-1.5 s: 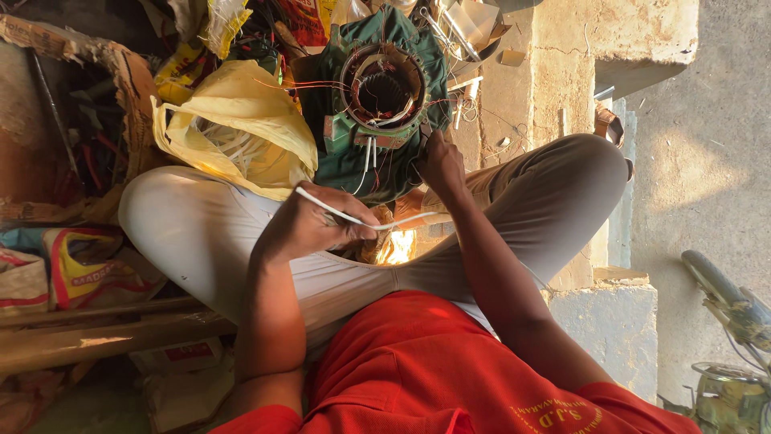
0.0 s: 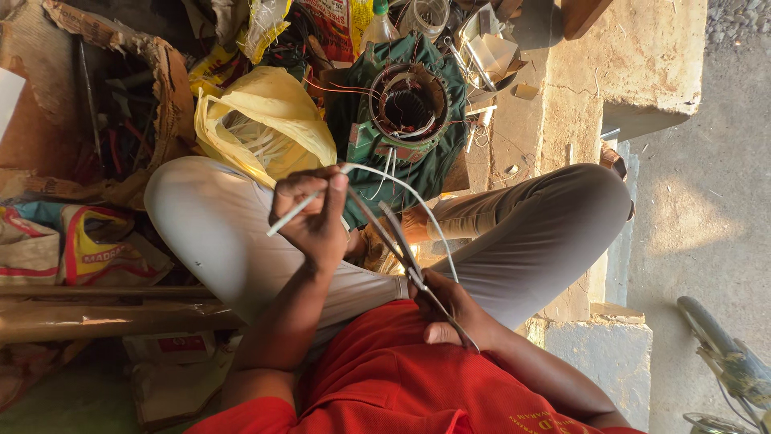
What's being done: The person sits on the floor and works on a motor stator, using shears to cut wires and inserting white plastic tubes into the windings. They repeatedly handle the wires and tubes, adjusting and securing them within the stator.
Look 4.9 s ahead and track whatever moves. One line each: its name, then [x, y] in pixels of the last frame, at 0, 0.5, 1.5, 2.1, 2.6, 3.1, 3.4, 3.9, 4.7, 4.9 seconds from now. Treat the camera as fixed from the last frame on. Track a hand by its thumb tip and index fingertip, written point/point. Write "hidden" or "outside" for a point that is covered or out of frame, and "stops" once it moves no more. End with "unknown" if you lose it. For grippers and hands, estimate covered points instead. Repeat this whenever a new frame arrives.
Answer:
large metal shears: [413, 272] [421, 238] [457, 245] [499, 210] [470, 177] [427, 191] [420, 200] stops
long white plastic tube: [407, 187] [437, 192] [400, 208] stops
short white plastic tube: hidden hidden [324, 185] [403, 233] [336, 183] [322, 163] [318, 156] stops
left hand: [342, 180]/[323, 181] [405, 217]/[381, 212] [360, 183]/[333, 167] [419, 258]/[428, 233] [367, 192]/[355, 176] [357, 170]/[342, 150] [350, 158]/[332, 139] [348, 158]/[333, 141] [346, 157]/[326, 135] [352, 160]/[328, 136]
right hand: [430, 341]/[413, 298] [436, 306]/[408, 254] [457, 315]/[452, 266] [484, 243]/[506, 216] [477, 205]/[486, 193] [415, 208]/[432, 164] [420, 189]/[426, 177] [388, 170]/[380, 154] [392, 172]/[384, 150] [392, 169]/[385, 150]

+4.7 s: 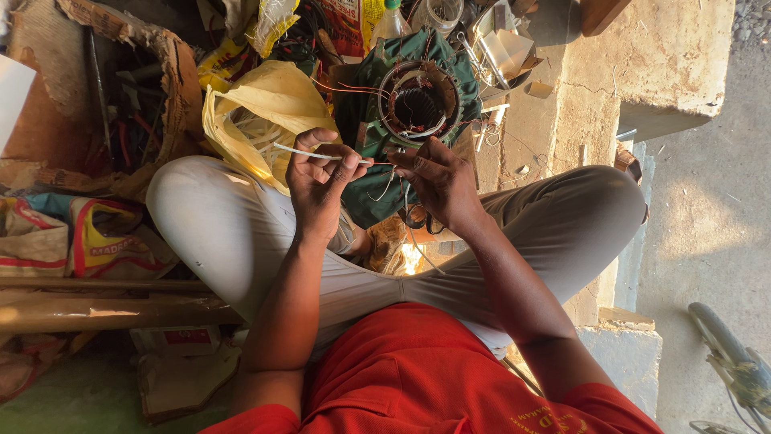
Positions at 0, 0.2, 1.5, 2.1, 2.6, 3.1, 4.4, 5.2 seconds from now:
short white plastic tube: [323, 156] [325, 157] [346, 158] [339, 159] [340, 162] [349, 173] [407, 186] [408, 170]
left hand: [354, 159]/[333, 136] [359, 163]/[336, 137] [372, 161]/[352, 151] [370, 160]/[349, 152] [377, 165]/[354, 155] [386, 172]/[373, 163] [412, 197]/[404, 185] [397, 186]/[390, 177]
right hand: [400, 175]/[392, 153] [400, 172]/[394, 152] [406, 173]/[408, 168] [408, 170]/[413, 167] [420, 172]/[411, 161] [414, 168]/[409, 157] [413, 171]/[416, 161] [422, 149]/[424, 133]

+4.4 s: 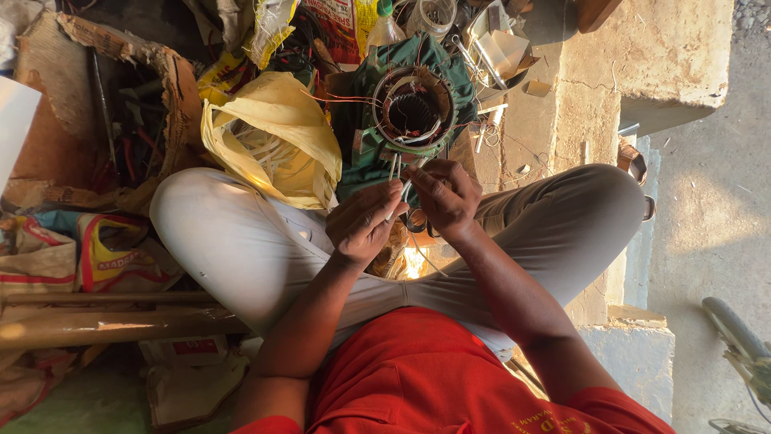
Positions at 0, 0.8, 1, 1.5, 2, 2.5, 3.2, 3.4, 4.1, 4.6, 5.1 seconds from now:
short white plastic tube: [402, 190] [403, 174] [394, 169] [396, 167] [397, 173] [391, 166] [398, 176] [396, 170] [396, 160] [386, 166] [400, 152]
left hand: [407, 202]/[398, 190] [392, 190]/[385, 182] [374, 185]/[367, 177] [386, 178]/[376, 167] [396, 185]/[390, 175] [373, 171]/[369, 166] [394, 188]/[391, 178] [383, 180]/[381, 171] [389, 171]/[384, 168] [387, 175]/[380, 160] [389, 169]/[386, 165]
right hand: [408, 175]/[410, 165] [418, 153]/[418, 137] [423, 147]/[426, 135] [423, 148]/[428, 135] [411, 165]/[410, 156] [404, 163]/[405, 151] [405, 172]/[405, 164] [408, 160]/[409, 155] [409, 154]/[410, 142] [408, 169]/[398, 155] [416, 152]/[420, 140]

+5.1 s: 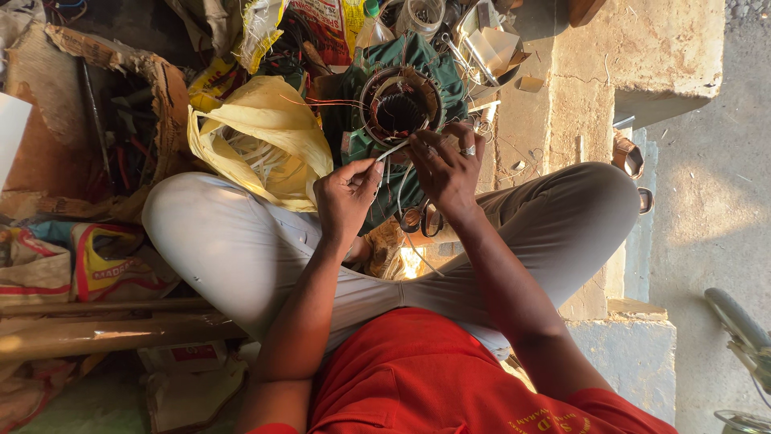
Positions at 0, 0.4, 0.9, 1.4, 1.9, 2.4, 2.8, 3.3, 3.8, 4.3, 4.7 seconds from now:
short white plastic tube: [392, 151] [390, 166] [390, 169] [392, 165] [394, 155] hidden hidden hidden hidden hidden [388, 160]
right hand: [408, 150]/[411, 137] [397, 164]/[396, 151] [400, 171]/[395, 157] [410, 163]/[407, 154] [428, 143]/[430, 142] [427, 142]/[427, 138] [415, 134]/[417, 133] [419, 142]/[420, 138] [419, 142]/[421, 139] [417, 141]/[418, 138] [413, 143]/[414, 137]

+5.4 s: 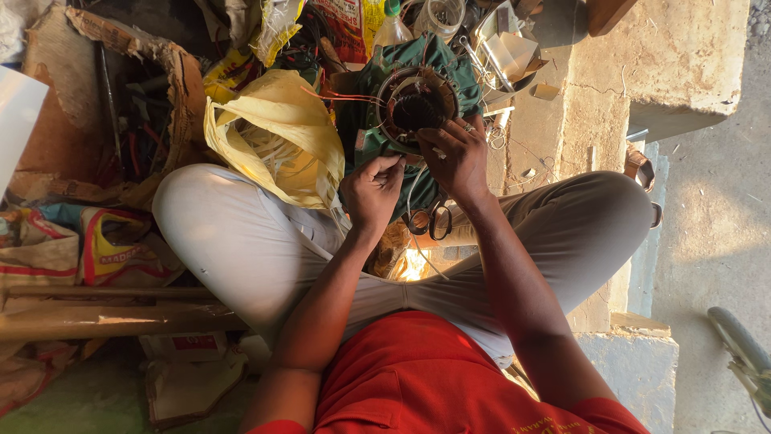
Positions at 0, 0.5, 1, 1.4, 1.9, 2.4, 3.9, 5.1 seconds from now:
right hand: [422, 139]/[424, 134] [426, 138]/[427, 134] [427, 142]/[426, 138] [418, 143]/[418, 136] [415, 144]/[409, 135] [406, 154]/[405, 135] [415, 143]/[413, 140] [430, 142]/[419, 141]

